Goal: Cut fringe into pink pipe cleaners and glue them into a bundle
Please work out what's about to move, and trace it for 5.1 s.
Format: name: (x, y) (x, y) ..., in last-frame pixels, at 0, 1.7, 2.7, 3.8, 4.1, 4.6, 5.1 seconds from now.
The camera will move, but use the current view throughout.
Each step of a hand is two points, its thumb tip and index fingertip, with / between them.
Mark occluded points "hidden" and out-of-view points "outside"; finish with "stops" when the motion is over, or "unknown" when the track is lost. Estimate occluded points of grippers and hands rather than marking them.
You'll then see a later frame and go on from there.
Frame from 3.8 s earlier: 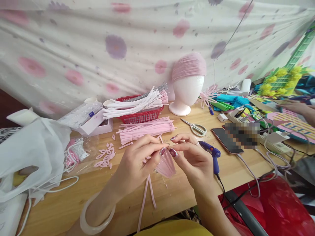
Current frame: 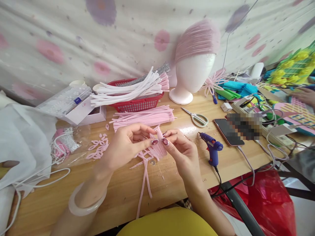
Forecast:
pink pipe cleaner bundle: (157, 147) (144, 143) (145, 147) (141, 146) (138, 145) stops
blue hot glue gun: (212, 144) hidden (187, 154) (190, 162) (191, 166) (195, 168) (198, 167)
left hand: (157, 141)/(155, 135) (145, 132)/(144, 128) (148, 136)/(145, 136) (140, 133)/(139, 134) (137, 132)/(137, 132) (137, 134)/(135, 134) (137, 132)/(134, 132)

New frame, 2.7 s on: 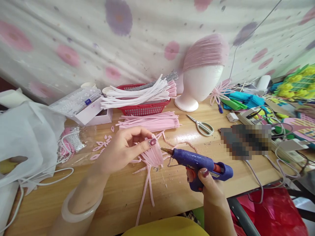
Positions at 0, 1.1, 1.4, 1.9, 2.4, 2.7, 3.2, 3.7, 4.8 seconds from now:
pink pipe cleaner bundle: (153, 153) (150, 152) (148, 151) (148, 152) (148, 154) (146, 153) (124, 140) (106, 133) (84, 133)
blue hot glue gun: (199, 165) (200, 172) (199, 175) (198, 176) (199, 175) (196, 172) (216, 151) (221, 156) (221, 156)
left hand: (158, 143)/(153, 142) (150, 139)/(148, 140) (147, 137)/(146, 138) (148, 139)/(145, 140) (149, 138)/(144, 138) (147, 137)/(143, 137) (120, 126)/(116, 122) (101, 119)/(95, 114) (77, 118)/(73, 114)
right hand: (199, 169)/(191, 180) (201, 178)/(189, 183) (199, 183)/(184, 181) (198, 184)/(185, 181) (194, 181)/(178, 178) (192, 177)/(180, 178) (204, 148)/(200, 153) (232, 157)/(244, 159) (165, 144)/(170, 142)

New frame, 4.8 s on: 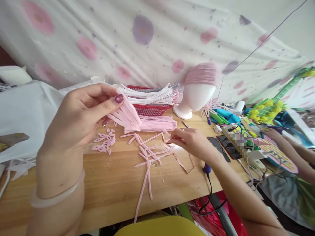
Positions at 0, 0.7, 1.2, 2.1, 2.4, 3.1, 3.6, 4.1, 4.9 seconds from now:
pink pipe cleaner bundle: (126, 114) (134, 118) (143, 125) (144, 129) (147, 131) (152, 141) (154, 142) (158, 140) (159, 141)
left hand: (124, 101)/(122, 97) (133, 105)/(133, 104) (144, 111)/(141, 113) (151, 116)/(147, 116) (153, 116)/(148, 117) (160, 123)/(155, 128) (159, 125)/(156, 127) (162, 125)/(160, 127) (165, 126)/(160, 129)
right hand: (169, 140)/(172, 140) (171, 143)/(170, 138) (177, 135)/(174, 137) (177, 154)/(171, 154) (193, 141)/(191, 147) (176, 124)/(174, 123) (172, 120)/(169, 120) (170, 122)/(165, 111) (166, 121)/(163, 112)

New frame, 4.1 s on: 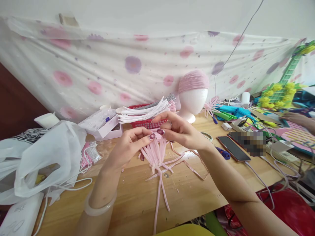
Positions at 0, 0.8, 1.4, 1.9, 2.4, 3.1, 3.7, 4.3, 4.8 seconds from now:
pink pipe cleaner bundle: (155, 149) (156, 150) (141, 138) (141, 137) (143, 133) (145, 134) (147, 135) (160, 145) (163, 149)
left hand: (156, 136)/(155, 138) (159, 137)/(156, 139) (141, 125)/(136, 128) (144, 124)/(135, 127) (141, 121)/(134, 120) (140, 121)/(135, 120) (143, 122)/(139, 120) (158, 131)/(155, 135) (162, 134)/(160, 139)
right hand: (162, 132)/(155, 124) (159, 132)/(155, 125) (164, 144)/(156, 147) (166, 145)/(167, 148) (170, 141)/(162, 142) (170, 147)/(165, 138) (172, 144)/(173, 145) (175, 127)/(176, 141) (171, 131)/(179, 141)

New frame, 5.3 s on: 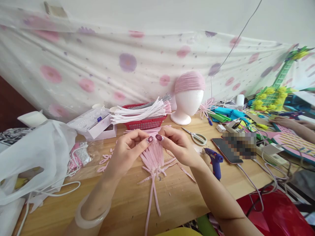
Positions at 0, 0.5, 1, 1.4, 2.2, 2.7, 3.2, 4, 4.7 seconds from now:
pink pipe cleaner bundle: (153, 153) (153, 150) (149, 146) (149, 141) (148, 153) (144, 149) (143, 146) (146, 146) (148, 147)
left hand: (153, 138)/(152, 142) (153, 136)/(149, 140) (148, 131)/(142, 132) (145, 129)/(141, 129) (152, 133)/(149, 143) (148, 130)/(144, 138) (148, 130)/(141, 137) (146, 131)/(140, 134) (149, 132)/(141, 133)
right hand: (158, 136)/(167, 146) (172, 131)/(173, 148) (163, 155)/(160, 158) (165, 158)/(162, 159) (170, 160)/(168, 159) (174, 159)/(172, 159) (173, 159)/(166, 156) (169, 176)/(168, 172) (167, 166)/(164, 166)

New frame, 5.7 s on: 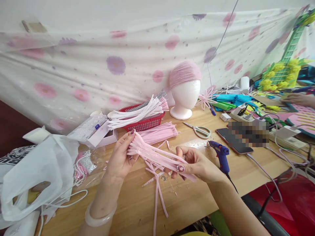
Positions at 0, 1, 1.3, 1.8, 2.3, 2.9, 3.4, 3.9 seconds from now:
pink pipe cleaner bundle: (141, 148) (134, 147) (133, 152) (136, 151) (135, 149) (145, 151) (146, 159) (148, 159)
left hand: (139, 133)/(132, 136) (131, 130)/(124, 138) (134, 133)/(127, 141) (133, 132)/(129, 141) (129, 129)/(127, 139) (140, 132)/(140, 142) (145, 138)/(145, 148) (145, 137)/(144, 151)
right hand: (178, 169)/(182, 163) (203, 175)/(194, 170) (193, 152)/(187, 151) (165, 158)/(159, 159) (163, 163)/(154, 159) (164, 162)/(164, 172) (161, 167)/(166, 177) (165, 165)/(162, 171)

